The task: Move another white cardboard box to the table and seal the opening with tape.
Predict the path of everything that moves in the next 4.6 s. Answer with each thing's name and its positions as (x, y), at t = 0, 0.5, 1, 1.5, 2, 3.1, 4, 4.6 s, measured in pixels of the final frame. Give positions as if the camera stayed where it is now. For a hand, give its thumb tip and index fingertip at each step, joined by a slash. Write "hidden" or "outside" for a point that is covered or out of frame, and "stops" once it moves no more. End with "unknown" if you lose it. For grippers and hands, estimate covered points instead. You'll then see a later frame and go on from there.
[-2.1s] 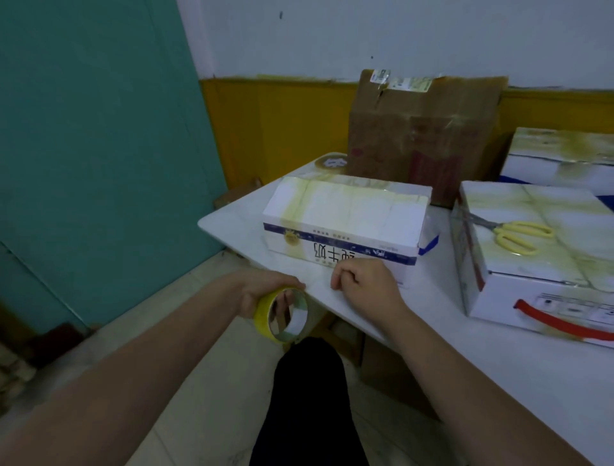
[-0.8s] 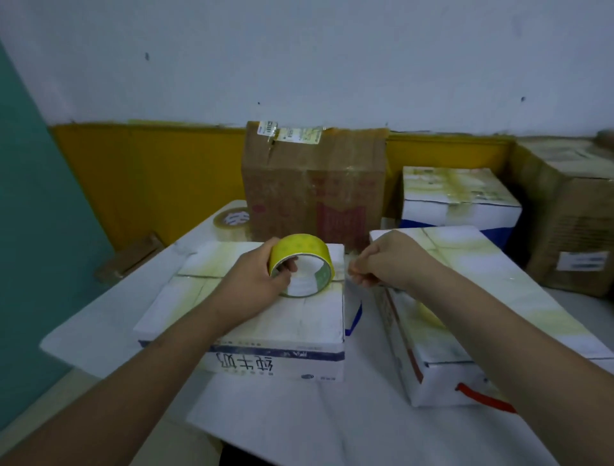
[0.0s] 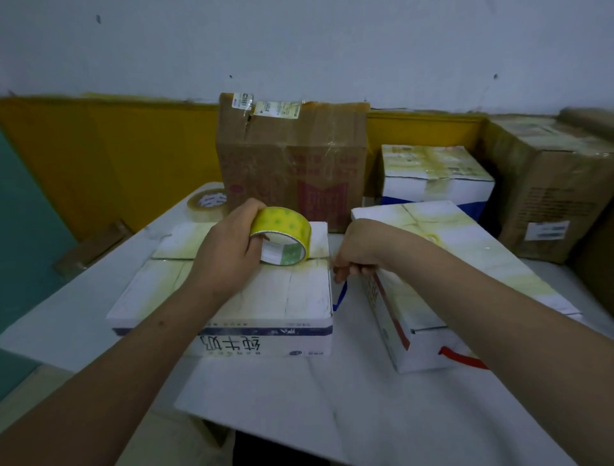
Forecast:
yellow tape roll: (280, 236) (277, 236) (274, 234) (275, 236) (275, 235) (134, 242) (120, 291) (88, 317)
white milk box with blue stripe and handle: (235, 288) (235, 288) (235, 288) (235, 288) (235, 288) (248, 285) (242, 285) (249, 293)
left hand: (256, 232)/(266, 217) (252, 228)/(260, 212) (249, 230)/(258, 209) (250, 230)/(260, 206) (251, 225)/(256, 215) (123, 231)/(179, 199) (141, 275)/(156, 219) (116, 283)/(110, 298)
right hand: (336, 274)/(344, 281) (340, 264)/(343, 274) (342, 267)/(352, 274) (333, 271)/(339, 271) (368, 242)/(362, 244) (317, 240)/(314, 218) (223, 244)/(254, 218) (143, 289)/(134, 264)

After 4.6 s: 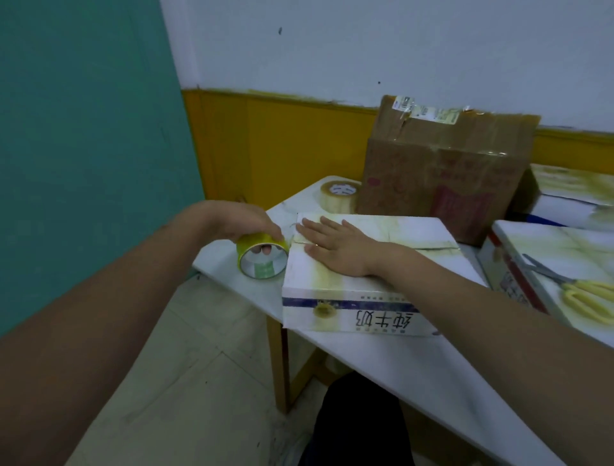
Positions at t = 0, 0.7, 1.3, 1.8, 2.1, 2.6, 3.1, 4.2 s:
yellow tape roll: (263, 256) (309, 323) (305, 303) (306, 302) (279, 306) (282, 305) (283, 303) (413, 237)
white milk box with blue stripe and handle: (379, 274) (416, 301) (421, 294) stops
yellow-handled scissors: (576, 288) (576, 288) (591, 293) (418, 219) (357, 224) (346, 291) (328, 300) (587, 251)
left hand: (288, 234)/(277, 246) (334, 283)/(324, 300) (334, 275)/(328, 284) (331, 279)/(331, 291) (316, 289)/(315, 304) (307, 282)/(311, 301) (305, 282)/(309, 300) (458, 199)/(459, 216)
right hand: (305, 245)/(296, 224) (387, 256)/(391, 267) (600, 296)/outside (406, 227)/(416, 256) (343, 217)/(339, 250) (323, 263)/(344, 342) (303, 278)/(321, 324) (585, 259)/(611, 264)

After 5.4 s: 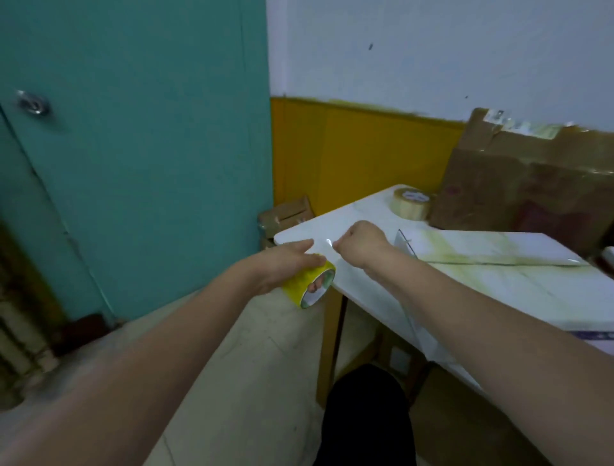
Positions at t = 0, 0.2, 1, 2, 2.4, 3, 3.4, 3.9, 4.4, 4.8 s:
yellow tape roll: (309, 284) (304, 302) (328, 306) (328, 306) (328, 306) (328, 306) (323, 301) (307, 291) (442, 244) (532, 283)
white milk box with blue stripe and handle: (504, 293) (504, 293) (504, 293) (500, 289) (488, 255) (474, 272) (481, 274) stops
left hand: (334, 259)/(315, 243) (328, 280)/(310, 256) (331, 264)/(298, 233) (428, 231)/(405, 234) (434, 221)/(410, 204) (401, 223)/(379, 230) (330, 265)/(310, 275) (330, 270)/(322, 276) (476, 214)/(476, 219) (562, 260)/(565, 246)
right hand: (334, 239)/(344, 245) (338, 256)/(346, 253) (344, 241)/(349, 230) (542, 250)/(578, 270) (573, 261)/(578, 249) (544, 274)/(563, 258) (406, 268)/(397, 233) (403, 258)/(393, 236) (472, 198)/(446, 212) (576, 223)/(566, 234)

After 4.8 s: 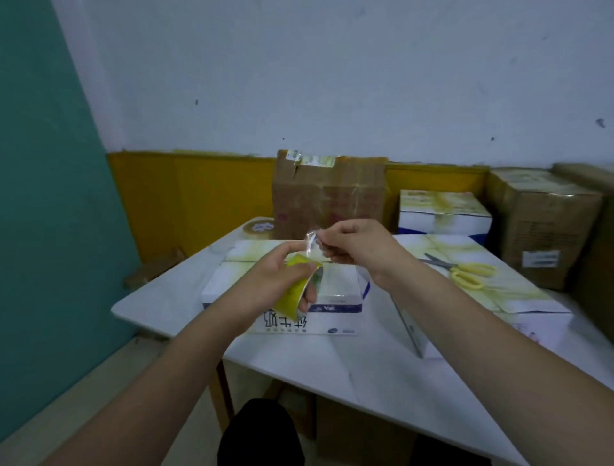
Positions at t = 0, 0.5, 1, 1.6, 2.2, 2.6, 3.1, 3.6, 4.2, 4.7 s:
yellow tape roll: (298, 286) (329, 318) (330, 326) (325, 337) (332, 257) (331, 187) (316, 253) (329, 272) (279, 302) (239, 252)
white milk box with blue stripe and handle: (283, 286) (283, 286) (283, 286) (285, 286) (286, 254) (300, 245) (309, 241) (302, 240) (311, 216) (299, 208)
left hand: (311, 263)/(316, 252) (334, 283)/(309, 269) (334, 297)/(305, 276) (295, 283)/(267, 271) (245, 234)/(215, 232) (299, 178)/(285, 184) (324, 215)/(319, 231) (331, 236)/(336, 261) (296, 273)/(292, 300) (233, 243)/(235, 239)
right hand: (320, 233)/(318, 242) (331, 241)/(336, 248) (322, 255)/(332, 237) (332, 250)/(353, 242) (337, 238)/(347, 249) (337, 203)/(355, 235) (342, 200)/(363, 230) (325, 232)/(331, 199) (351, 190)/(362, 197) (352, 196)/(351, 210)

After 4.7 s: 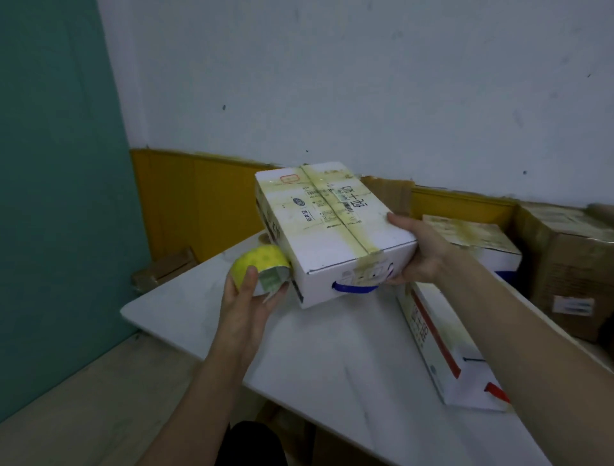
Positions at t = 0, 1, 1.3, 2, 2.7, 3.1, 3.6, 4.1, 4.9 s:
yellow tape roll: (262, 272) (337, 223) (283, 226) (349, 262) (292, 283) (263, 288) (242, 288) (269, 324) (269, 324)
white milk box with blue stripe and handle: (331, 233) (337, 296) (341, 292) (378, 296) (373, 278) (353, 273) (325, 296) (347, 308) (347, 308)
left hand: (257, 262)/(256, 254) (321, 220)/(328, 224) (267, 222)/(282, 209) (334, 271)/(332, 248) (270, 276)/(277, 257) (251, 282)/(256, 265) (256, 291)/(276, 294) (254, 313)/(247, 275) (332, 261)/(336, 256)
right hand: (381, 222)/(377, 234) (331, 231)/(325, 252) (347, 238)/(343, 248) (362, 244)/(371, 258) (399, 244)/(398, 253) (390, 246)/(381, 252) (355, 271)/(368, 274) (293, 290)/(310, 270) (495, 322)/(516, 323)

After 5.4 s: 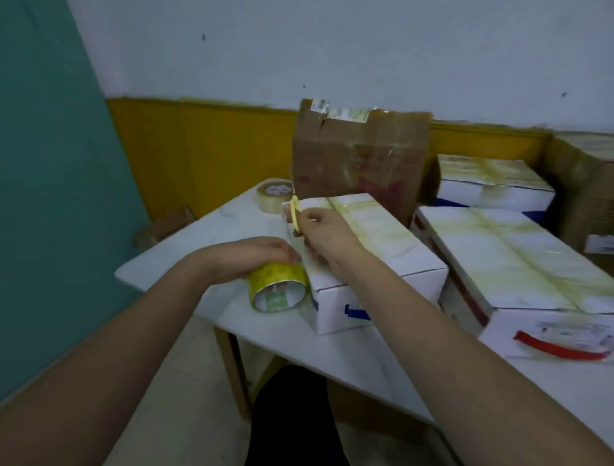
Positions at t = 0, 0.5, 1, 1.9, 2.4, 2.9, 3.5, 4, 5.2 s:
yellow tape roll: (277, 285) (264, 305) (262, 303) (223, 298) (231, 269) (229, 270) (206, 284) (170, 342) (209, 351)
yellow-handled scissors: (295, 213) (322, 198) (298, 315) (260, 301) (279, 250) (330, 240) stops
left hand: (302, 256)/(305, 259) (285, 276)/(287, 291) (282, 273)/(284, 286) (248, 267)/(249, 279) (254, 231)/(255, 242) (226, 247)/(243, 239) (206, 267)/(219, 253) (180, 315)/(178, 286) (252, 237)/(230, 209)
right hand: (285, 206)/(291, 234) (316, 182)/(300, 226) (286, 296)/(291, 360) (250, 295)/(243, 325) (283, 233)/(304, 254) (355, 228)/(352, 236) (254, 212)/(275, 229) (182, 295)/(192, 299) (270, 223)/(268, 206)

